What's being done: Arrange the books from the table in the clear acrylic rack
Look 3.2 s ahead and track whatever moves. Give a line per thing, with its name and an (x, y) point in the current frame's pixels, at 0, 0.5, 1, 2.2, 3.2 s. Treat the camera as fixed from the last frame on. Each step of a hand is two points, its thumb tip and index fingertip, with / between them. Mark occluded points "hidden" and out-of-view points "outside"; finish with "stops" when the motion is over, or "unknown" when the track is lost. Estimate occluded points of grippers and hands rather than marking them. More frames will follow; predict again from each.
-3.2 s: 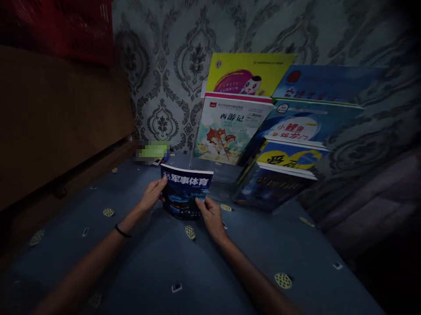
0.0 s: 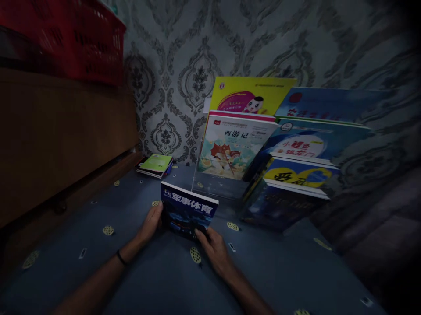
dark blue military sports book: (187, 214) (183, 213) (180, 212) (202, 217) (258, 130)
left hand: (162, 200)/(162, 219) (189, 275)/(207, 260) unknown

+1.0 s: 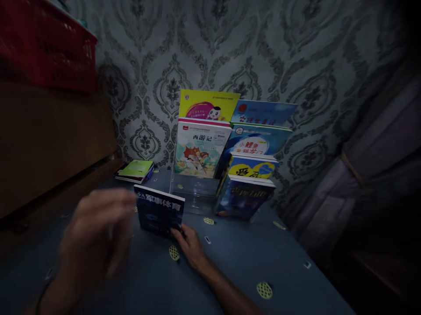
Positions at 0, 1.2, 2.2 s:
dark blue military sports book: (159, 213) (177, 213) (211, 134)
right hand: (173, 228)/(170, 235) (190, 221)/(187, 225) (224, 143)/(235, 154)

